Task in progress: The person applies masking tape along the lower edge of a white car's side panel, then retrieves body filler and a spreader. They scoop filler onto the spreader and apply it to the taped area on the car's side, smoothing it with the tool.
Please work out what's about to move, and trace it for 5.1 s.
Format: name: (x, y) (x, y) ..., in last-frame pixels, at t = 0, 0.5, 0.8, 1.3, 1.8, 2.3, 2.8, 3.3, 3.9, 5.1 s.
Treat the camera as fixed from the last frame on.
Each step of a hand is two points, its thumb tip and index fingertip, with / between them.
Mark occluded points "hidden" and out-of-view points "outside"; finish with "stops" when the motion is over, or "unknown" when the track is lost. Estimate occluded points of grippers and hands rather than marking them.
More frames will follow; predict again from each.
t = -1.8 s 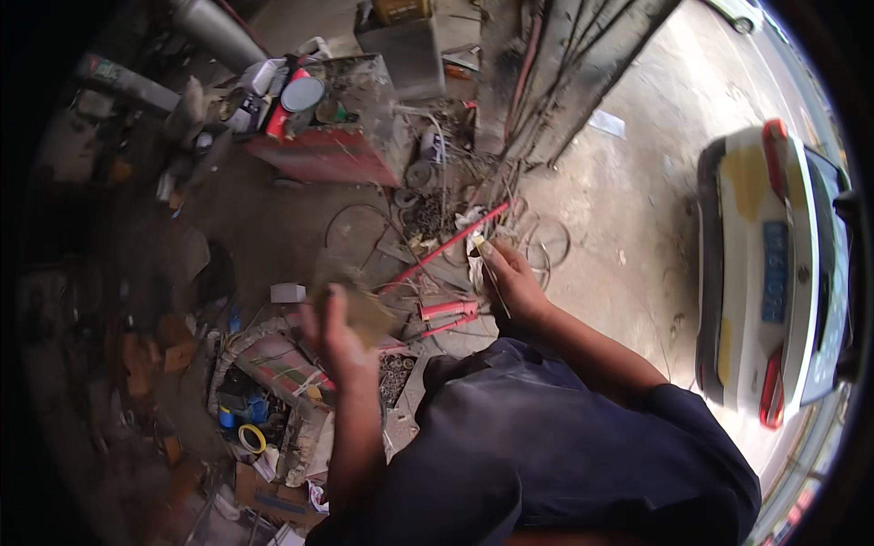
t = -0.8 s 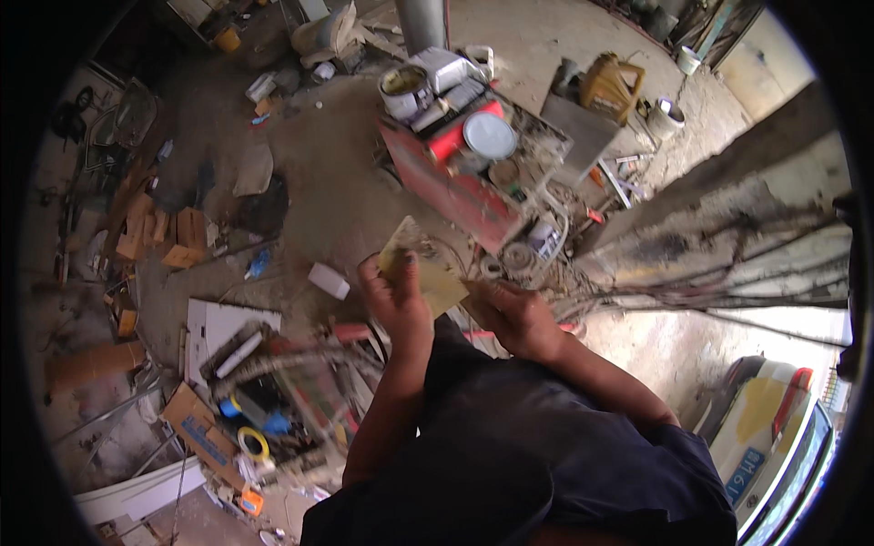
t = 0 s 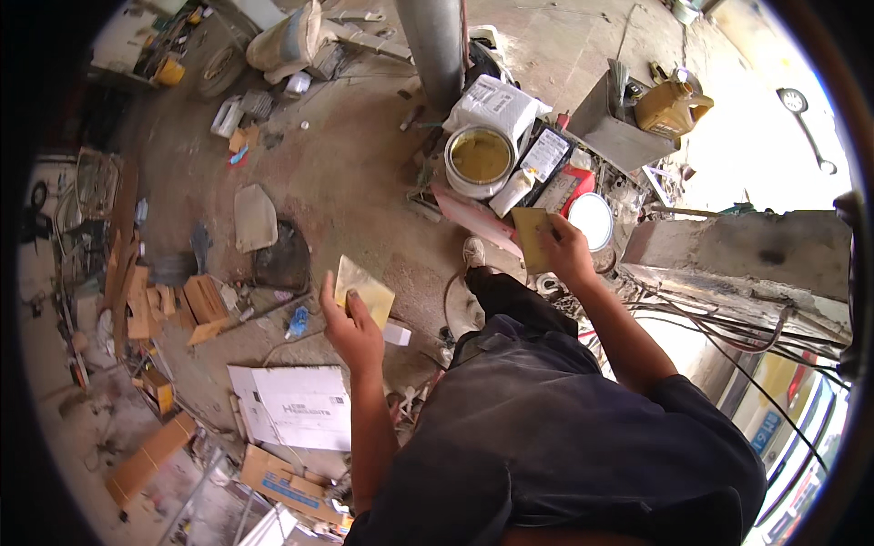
yellow-stained rectangular filler spreader: (365, 291) (412, 161) (451, 142) (460, 145) (459, 146) (458, 146) (428, 110) (497, 100) (521, 159) (542, 229)
yellow-stained rectangular filler spreader with gray back: (533, 238) (490, 162) hidden hidden hidden hidden (514, 154) (526, 121) (559, 204) (554, 276)
left hand: (353, 293)/(338, 276) (431, 207)/(417, 161) (463, 203)/(458, 133) (465, 201)/(466, 137) (466, 200)/(465, 138) (464, 200)/(464, 139) (423, 105)/(432, 83) (484, 93)/(496, 80) (494, 141)/(540, 149) (531, 199)/(558, 211)
right hand: (540, 228)/(542, 224) (500, 169)/(497, 162) (476, 175)/(482, 179) (474, 181)/(478, 189) (474, 187)/(477, 194) (485, 175)/(488, 178) (522, 166)/(525, 151) (520, 165)/(522, 127) (560, 234)/(557, 209) (587, 255)/(565, 238)

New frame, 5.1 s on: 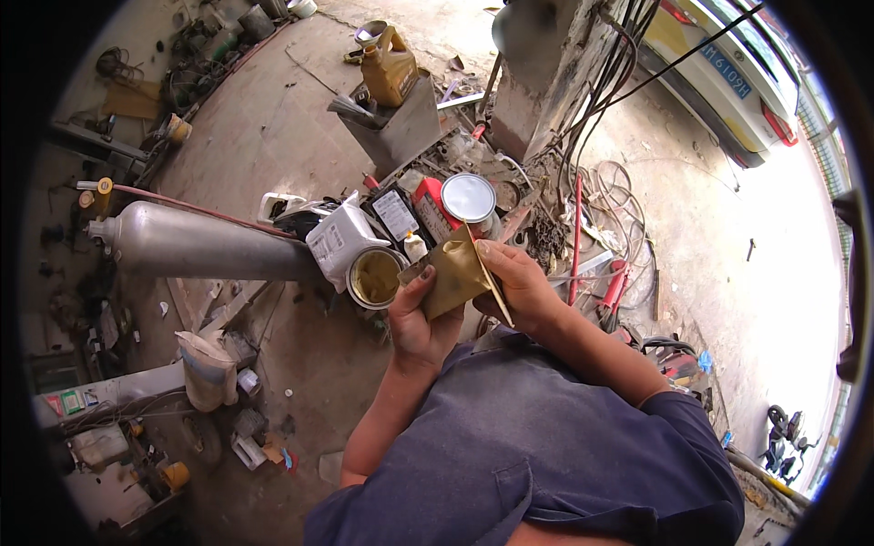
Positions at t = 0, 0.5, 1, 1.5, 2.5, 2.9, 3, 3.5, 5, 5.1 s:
yellow-stained rectangular filler spreader: (447, 273) (428, 261) (407, 247) (369, 235) (332, 297) (319, 301) (320, 292) (427, 267) (495, 337) (490, 331)
yellow-stained rectangular filler spreader with gray back: (490, 277) (500, 226) (478, 263) (452, 243) (323, 261) (307, 264) (312, 254) (437, 222) (521, 299) (513, 291)
white hardener tube with orange nozzle: (414, 247) hidden hidden hidden (419, 256) (429, 250) (441, 258) (525, 349) (569, 410) (570, 410)
left hand: (418, 274)/(437, 253) (395, 266)/(403, 242) (386, 254)/(380, 223) (347, 241)/(350, 215) (303, 292)/(326, 278) (288, 292)/(308, 277) (291, 283)/(311, 268) (399, 247)/(423, 234) (485, 320)/(496, 317) (479, 313)/(491, 310)
right hand: (482, 241)/(462, 255) (516, 227)/(507, 219) (493, 272)/(481, 244) (467, 254)/(465, 229) (417, 251)/(426, 239) (427, 254)/(432, 241) (434, 250)/(436, 241) (544, 326)/(525, 308) (553, 406)/(566, 396) (550, 402)/(568, 395)

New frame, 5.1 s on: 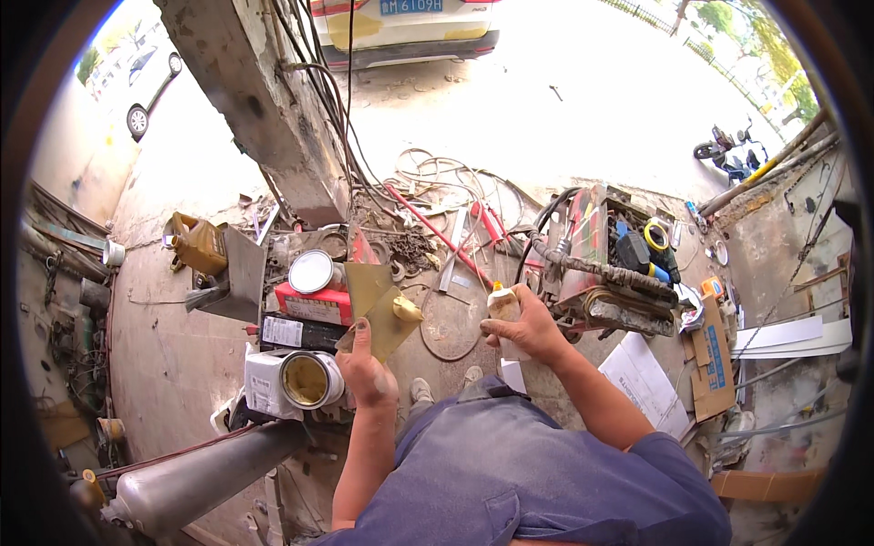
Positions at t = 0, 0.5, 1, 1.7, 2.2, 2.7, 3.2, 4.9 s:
yellow-stained rectangular filler spreader: (384, 325) (388, 329) (402, 335) (400, 339) (400, 340) (399, 343) (324, 408) (408, 148)
yellow-stained rectangular filler spreader with gray back: (367, 285) (374, 288) (390, 288) (391, 293) (388, 293) (386, 299) (295, 376) (446, 140)
white hardener tube with orange nozzle: (503, 310) (487, 306) (468, 319) (456, 326) (456, 327) (457, 328) (392, 322) (313, 331)
left hand: (361, 321)/(370, 313) (366, 323)/(375, 318) (383, 330)/(391, 321) (382, 332)/(394, 329) (380, 333)/(392, 327) (371, 338)/(383, 324) (297, 416)/(302, 393) (385, 141)/(400, 147)
right hand: (484, 322)/(494, 305) (489, 314)/(484, 306) (466, 312)/(457, 327) (452, 307)/(450, 334) (451, 307)/(449, 331) (457, 305)/(450, 333) (390, 332)/(387, 319) (453, 163)/(438, 144)

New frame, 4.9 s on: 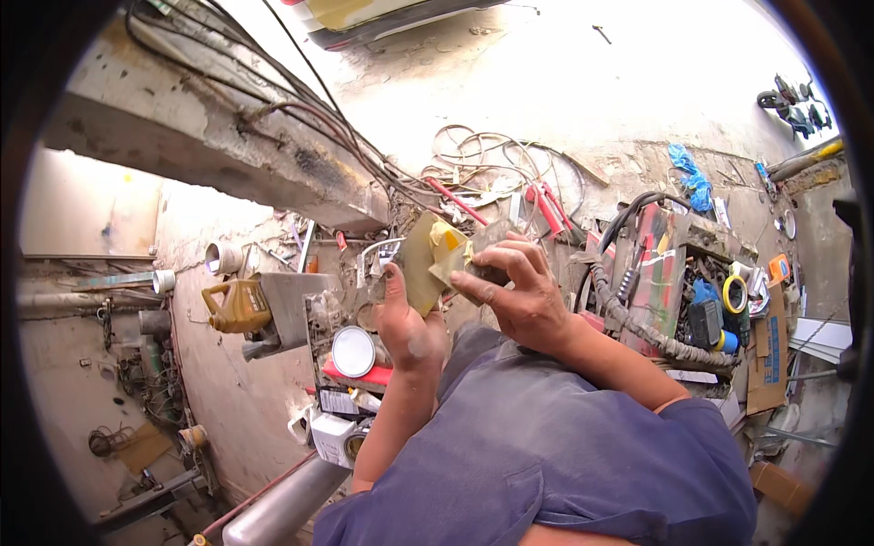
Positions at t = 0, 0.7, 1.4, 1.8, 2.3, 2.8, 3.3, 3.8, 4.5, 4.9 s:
yellow-stained rectangular filler spreader: (422, 262) (420, 136) (428, 253) (449, 340) (345, 442) (382, 499) (389, 474) (387, 473) (349, 460) (354, 425)
yellow-stained rectangular filler spreader with gray back: (472, 257) (489, 110) (475, 231) (479, 306) (435, 373) (380, 435) hidden hidden (328, 477) (369, 422)
left hand: (387, 269)/(412, 252) (391, 142)/(410, 137) (385, 264)/(410, 237) (404, 341)/(428, 317) (323, 457)/(325, 441) (379, 517)/(374, 502) (386, 491)/(380, 470) (385, 489)/(379, 470) (338, 474)/(333, 458) (335, 433)/(338, 418)
right hand: (485, 289)/(460, 278) (506, 136)/(489, 109) (508, 240)/(485, 221) (484, 266)/(423, 268) (414, 356)/(409, 358) (381, 435)/(368, 428) (385, 436)/(389, 430) (387, 432)/(388, 428) (342, 469)/(327, 477) (393, 418)/(372, 427)

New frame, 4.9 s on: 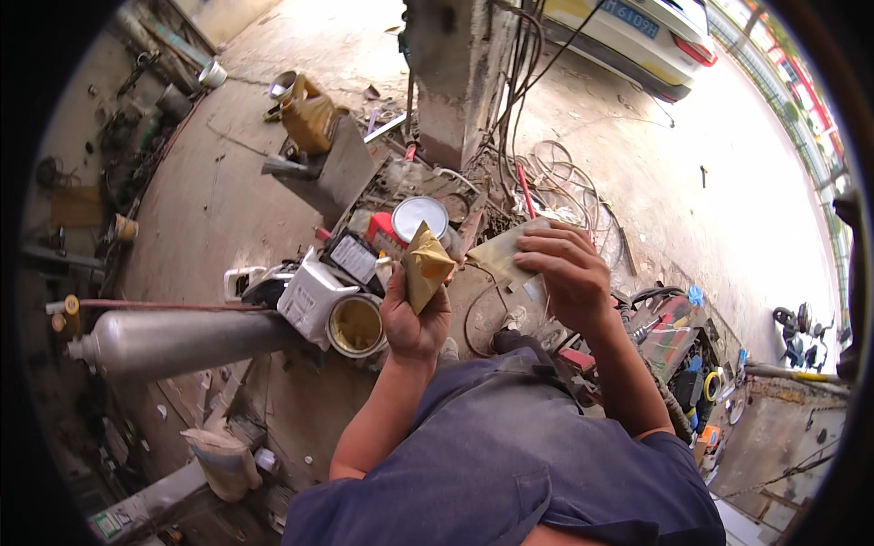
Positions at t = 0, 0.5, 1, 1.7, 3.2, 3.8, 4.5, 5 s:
yellow-stained rectangular filler spreader: (425, 268) (553, 167) (628, 122) (652, 74) (748, 114) (756, 99) (767, 112) (775, 116)
yellow-stained rectangular filler spreader with gray back: (509, 253) (604, 200) (643, 152) (690, 91) (768, 122) (759, 111) (780, 121) (783, 124)
left hand: (392, 263)/(414, 248) (528, 156)/(537, 153) (619, 114)/(617, 124) (635, 55)/(647, 66) (743, 99)/(745, 106) (752, 91)/(753, 100) (764, 99)/(764, 106) (773, 107)/(774, 114)
right hand: (536, 263)/(519, 255) (615, 221)/(611, 204) (652, 172)/(654, 154) (696, 103)/(694, 86) (766, 128)/(770, 121) (761, 120)/(760, 110) (780, 125)/(781, 122) (782, 129)/(783, 121)

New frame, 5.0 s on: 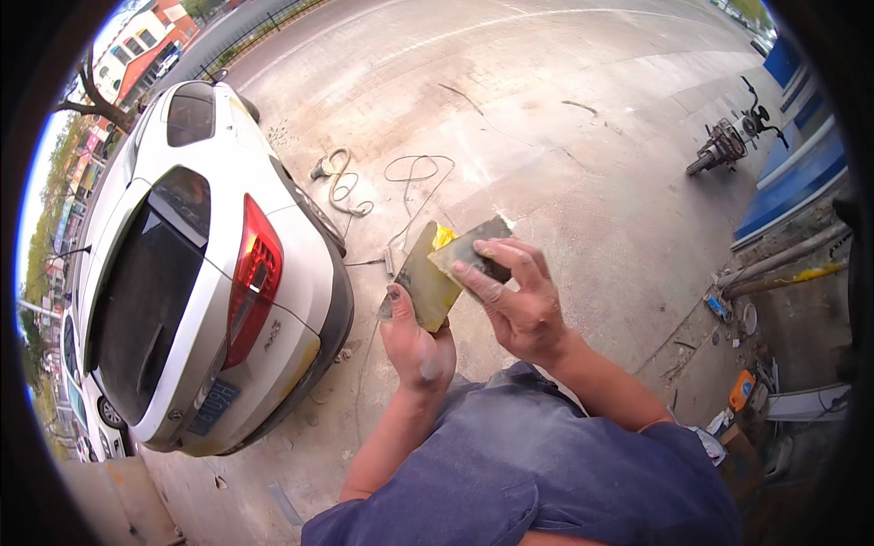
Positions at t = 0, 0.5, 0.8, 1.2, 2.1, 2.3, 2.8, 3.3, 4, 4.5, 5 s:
yellow-stained rectangular filler spreader: (426, 278) (415, 239) (393, 226) (404, 243) (406, 251) (401, 243) (395, 260) (352, 256) (362, 273) (353, 255) (367, 257)
yellow-stained rectangular filler spreader with gray back: (472, 254) (442, 233) (439, 247) (461, 243) (461, 239) (428, 248) (445, 229) (394, 281) (410, 221) (390, 267) (391, 282)
left hand: (384, 287)/(415, 262) (394, 252)/(416, 245) (356, 240)/(388, 229) (361, 245)/(391, 222) (379, 271)/(396, 242) (374, 266)/(393, 237) (342, 268)/(375, 240) (314, 280)/(342, 258) (311, 286)/(335, 259) (315, 279)/(347, 257) (344, 292)/(360, 267)
right hand: (487, 289)/(460, 271) (461, 257)/(446, 230) (466, 263)/(452, 240) (478, 255)/(460, 227) (475, 235)/(459, 218) (447, 269)/(433, 245) (457, 250)/(443, 216) (416, 303)/(381, 287) (430, 247)/(414, 212) (407, 303)/(372, 286) (412, 304)/(384, 285)

